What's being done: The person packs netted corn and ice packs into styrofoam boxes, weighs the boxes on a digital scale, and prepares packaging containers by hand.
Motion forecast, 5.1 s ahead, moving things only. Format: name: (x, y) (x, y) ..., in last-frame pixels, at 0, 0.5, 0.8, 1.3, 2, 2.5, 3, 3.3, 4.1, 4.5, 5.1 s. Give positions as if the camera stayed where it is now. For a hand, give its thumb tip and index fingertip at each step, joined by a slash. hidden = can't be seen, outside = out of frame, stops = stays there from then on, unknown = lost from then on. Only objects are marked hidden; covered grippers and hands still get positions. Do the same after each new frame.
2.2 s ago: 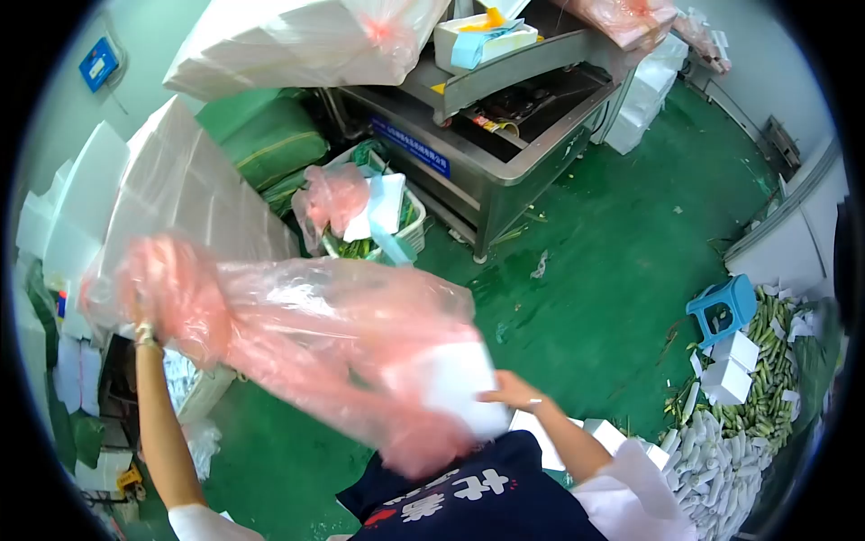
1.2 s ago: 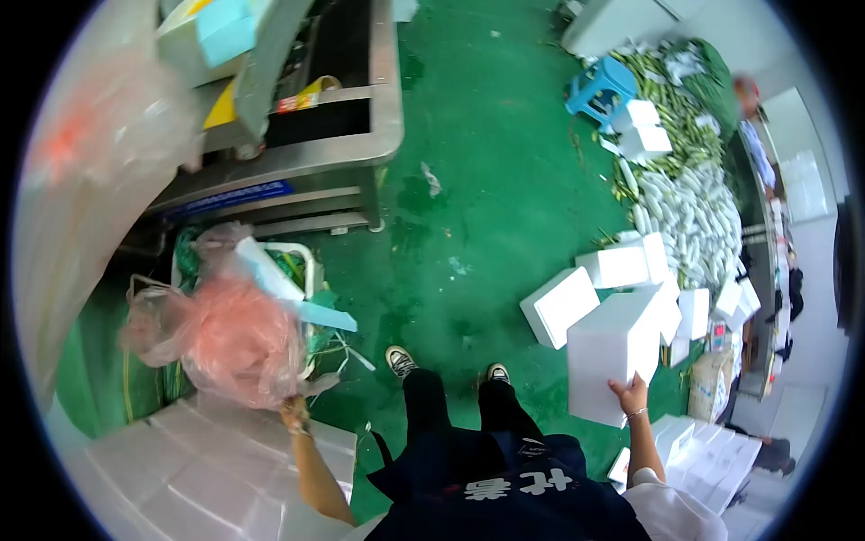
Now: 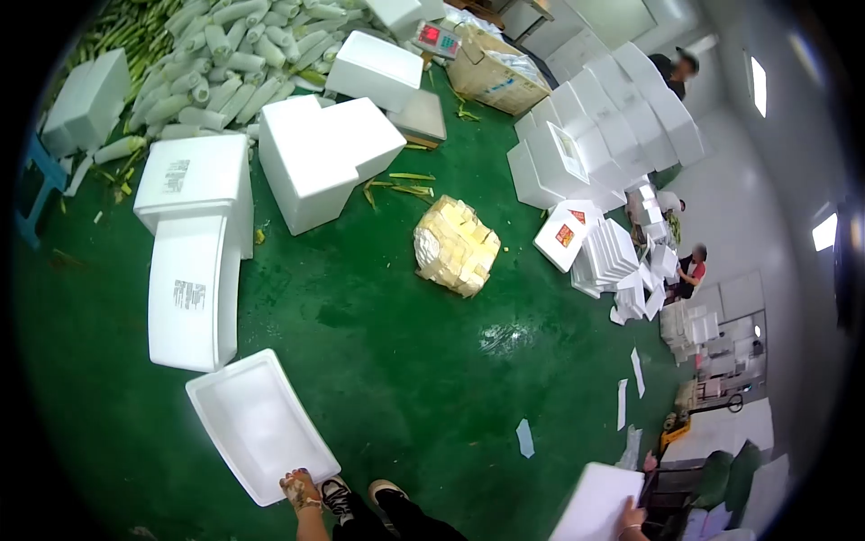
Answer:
white styrofoam box: (597, 506) (521, 364) (361, 164) (186, 113) stops
white styrofoam box: (261, 426) (155, 450) (83, 238) (95, 180) (79, 229) stops
white styrofoam box: (374, 70) (374, 70) (374, 70) (374, 70) (372, 72) (446, 90) (428, 83) stops
left hand: (304, 482)/(302, 479) outside/(203, 540) (53, 233)/(55, 208) (105, 132)/(97, 120) (361, 85)/(357, 82) (363, 146)/(360, 149) (367, 85)/(361, 87) (325, 14)/(318, 12) outside outside (354, 15)/(347, 17)
right hand: (629, 498)/(633, 509) (615, 349)/(619, 344) (419, 41)/(425, 37) (302, 4)/outside (406, 79)/(405, 70) (458, 80)/(463, 78) (423, 65)/(424, 63) outside outside outside outside

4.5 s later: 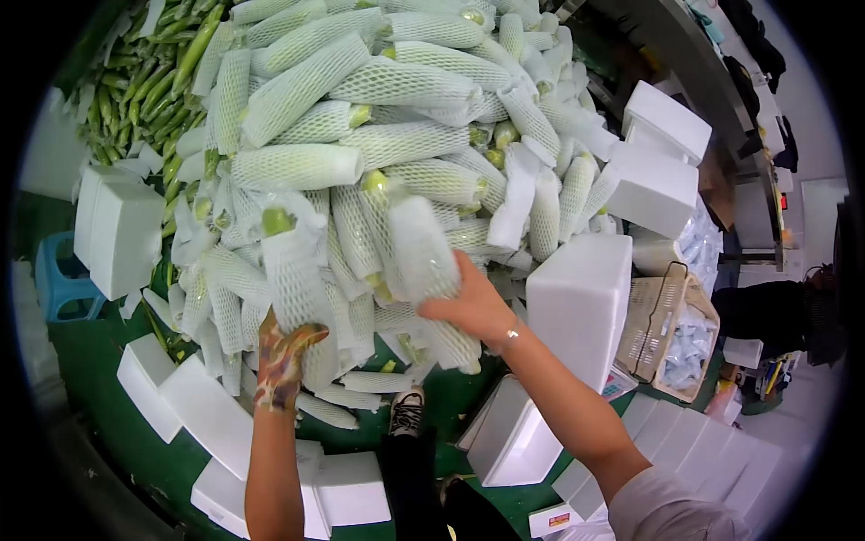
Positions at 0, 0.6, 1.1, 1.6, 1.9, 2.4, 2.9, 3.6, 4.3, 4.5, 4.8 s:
corn cob in white foam net: (297, 291) (463, 387) (531, 426) (544, 434) hidden hidden hidden hidden hidden hidden hidden
corn cob in white foam net: (432, 277) (521, 389) (545, 434) (555, 440) hidden hidden hidden hidden hidden hidden hidden
corn cob in white foam net: (436, 283) (436, 283) (436, 283) (436, 283) (426, 273) (438, 356) (403, 359) (398, 355) (546, 431) (552, 434) (552, 427)
corn cob in white foam net: hidden hidden hidden hidden (338, 315) (328, 318) (341, 394) (380, 371) (524, 423) (540, 429) (521, 421)
left hand: (309, 318)/(318, 318) (442, 426)/(438, 402) (520, 443)/(516, 431) (457, 435)/(450, 421) (378, 323)/(368, 314) (347, 287)/(331, 272) (350, 407)/(331, 378) (373, 356)/(378, 349) (522, 441)/(519, 430) (544, 441)/(540, 421) (531, 421)/(521, 407)
right hand: (414, 295)/(430, 249) (503, 420)/(513, 378) (542, 444)/(546, 432) (516, 467)/(523, 453) (431, 302)/(451, 276) (423, 382)/(444, 342) (398, 381)/(410, 350) (394, 373)/(398, 353) (541, 443)/(545, 430) (551, 452)/(570, 440) (545, 431)/(561, 423)

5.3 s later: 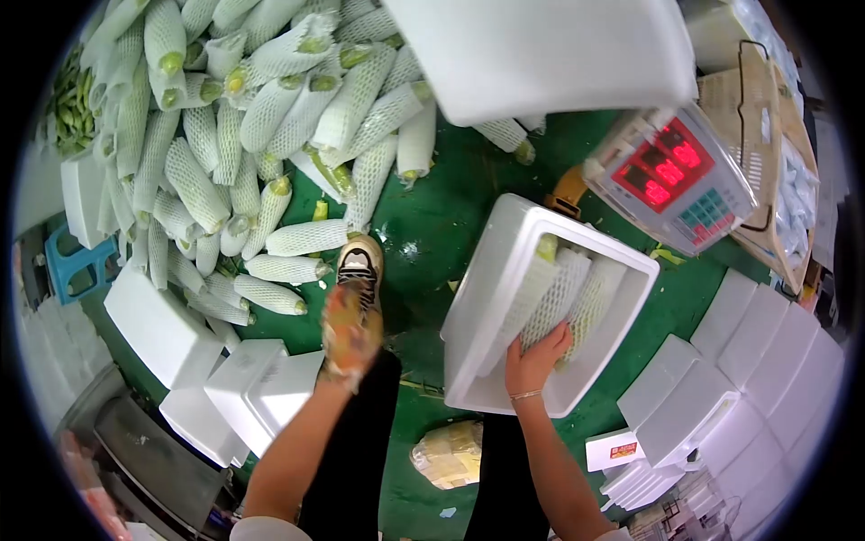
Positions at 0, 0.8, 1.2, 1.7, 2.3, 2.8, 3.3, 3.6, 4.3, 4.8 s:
white styrofoam box: (547, 306) (547, 306) (538, 317) (539, 311) (547, 320) (522, 309) (556, 317) stops
corn cob in white foam net: hidden (434, 484) (629, 462) (540, 384) (543, 384) (510, 367) (521, 372) (517, 376) (503, 388) hidden
white plastic ice pack: hidden hidden hidden hidden hidden hidden hidden hidden (795, 243) (517, 383)
left hand: (377, 316)/(358, 284) (408, 513)/(424, 474) (507, 422)/(510, 407) (482, 404)/(486, 395) (484, 406)/(496, 391) (492, 391)/(482, 387) (577, 315)/(581, 278) (582, 315)/(585, 286) (493, 463)/(490, 455) (501, 473)/(499, 462)
right hand: (522, 342)/(563, 321) (474, 502)/(471, 469) (634, 503)/(659, 468) (574, 407)/(585, 375) (561, 419)/(567, 401) (533, 391)/(536, 366) (536, 373)/(537, 371) (572, 397)/(567, 386) (803, 240)/(802, 249) (588, 405)/(569, 373)

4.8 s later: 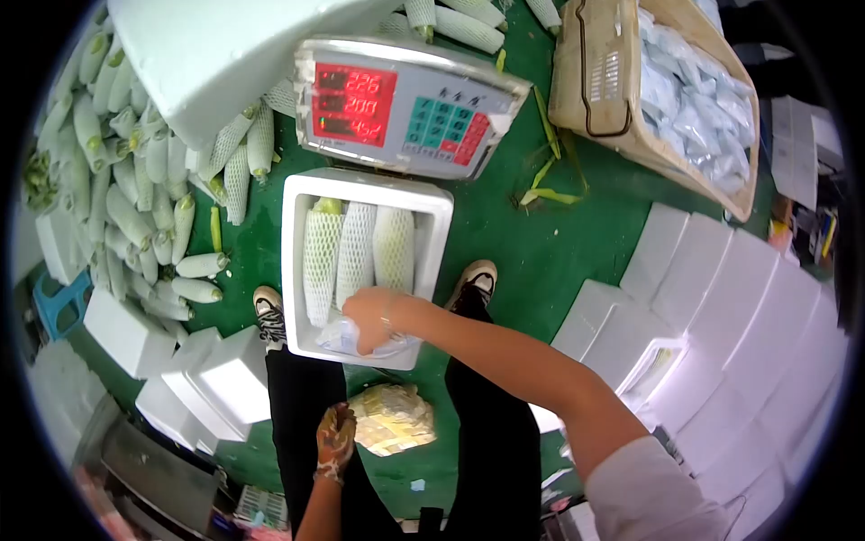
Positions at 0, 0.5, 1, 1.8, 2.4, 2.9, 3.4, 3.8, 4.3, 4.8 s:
white styrofoam box: (365, 268) (365, 268) (374, 293) (669, 406) (659, 396) stops
white styrofoam box: (230, 61) (230, 61) (230, 61) (230, 61) (230, 61) (241, 8) (247, 360) (382, 284) (369, 265) (369, 265)
white plastic ice pack: (362, 335) (337, 321) (337, 321) (337, 321) hidden hidden hidden hidden hidden hidden
left hand: (349, 420)/(347, 409) (280, 347)/(280, 334) (289, 308)/(285, 307) (646, 453)/(649, 435) (323, 400)/(334, 399) (152, 71)/(167, 71) (236, 502)/(235, 486) (225, 355)/(227, 324) (195, 144)/(196, 130) (225, 126)/(220, 118)
right hand: (372, 347)/(359, 316) (341, 301)/(354, 275) (433, 352)/(441, 340) (669, 478)/(694, 469) (643, 434)/(659, 438) unknown

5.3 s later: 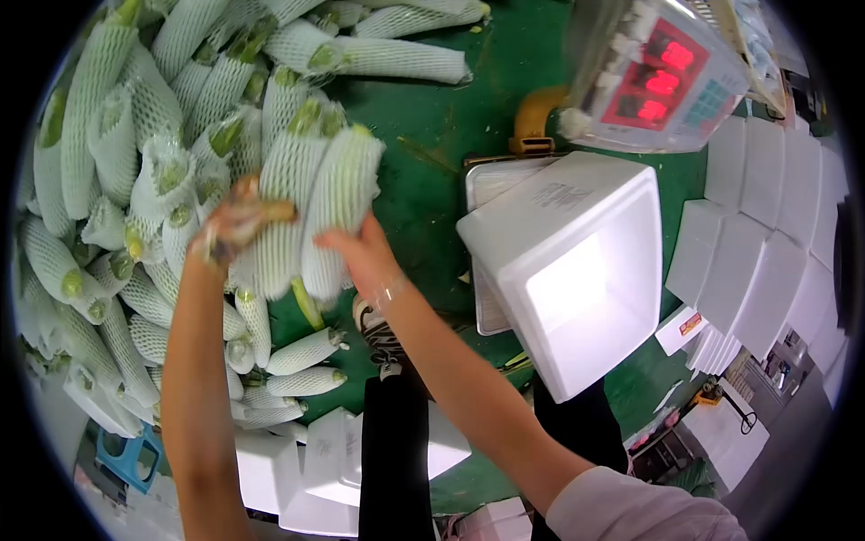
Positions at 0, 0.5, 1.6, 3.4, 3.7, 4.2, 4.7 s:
corn cob in white foam net: (286, 203) (593, 287) hidden (567, 280) (567, 280) (567, 280) hidden
corn cob in white foam net: (338, 210) (636, 275) (603, 261) (597, 268) stops
corn cob in white foam net: hidden (295, 271) (285, 252) (292, 287) (291, 223) (305, 303) (595, 291)
corn cob in white foam net: (281, 111) (281, 111) (281, 111) (275, 134) (358, 160) (392, 303) (635, 278)
left hand: (270, 205)/(285, 188) (612, 308)/(588, 281) (283, 224)/(272, 241) (302, 319)/(282, 298) (294, 255)/(285, 232) (309, 325)/(325, 311) (607, 313)/(585, 290)
right hand: (319, 235)/(329, 202) (632, 319)/(630, 271) (550, 251)/(559, 221) (262, 136)/(298, 106) (341, 124)/(361, 109) (381, 309)/(406, 252) (628, 300)/(636, 249)

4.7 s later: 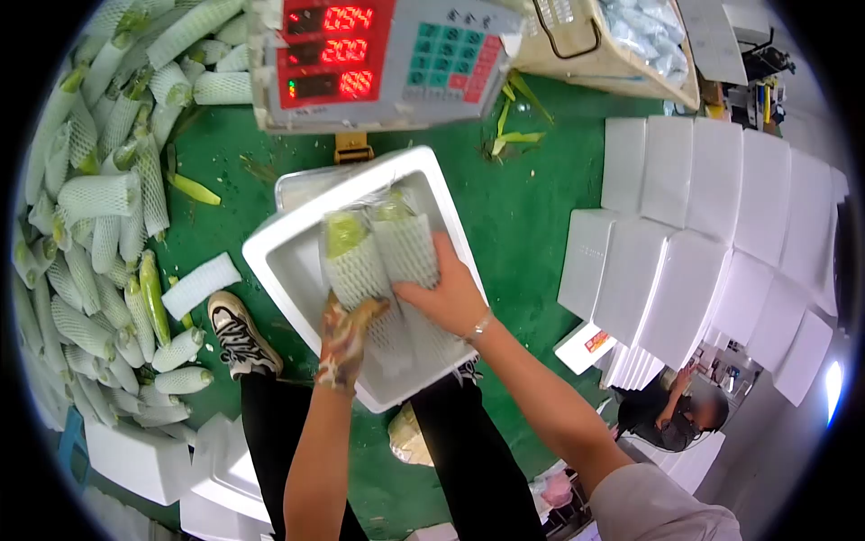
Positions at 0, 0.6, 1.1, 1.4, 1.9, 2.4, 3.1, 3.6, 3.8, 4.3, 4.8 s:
corn cob in white foam net: (359, 284) (337, 274) (335, 292) stops
corn cob in white foam net: (412, 270) (414, 244) (420, 257) stops
green corn cob: hidden hidden (171, 83) (214, 88) (92, 229) (149, 138) (147, 138) (87, 312) (123, 406) (155, 374) (290, 466)
white foam net sleeve: hidden hidden hidden hidden hidden (145, 301) (95, 117) (68, 233) (79, 295) (179, 355) (305, 448)
left hand: (377, 307)/(364, 286) (354, 270)/(309, 268) (275, 382)/(261, 365) (228, 367)/(226, 355) (112, 322)/(118, 309) (126, 286)/(134, 274) (115, 125)/(112, 122) (71, 251)/(95, 240) (102, 325)/(119, 313) (192, 454)/(201, 409) (315, 490)/(303, 445)
right hand: (401, 295)/(419, 242) (413, 289)/(421, 241) (242, 257)/(231, 201) (218, 90)/(232, 67) (99, 258)/(102, 218) (93, 160)/(110, 117) (171, 175)/(189, 151) (132, 358)/(150, 307) (183, 453)/(193, 397) (224, 423)/(223, 400) (352, 535)/(353, 513)

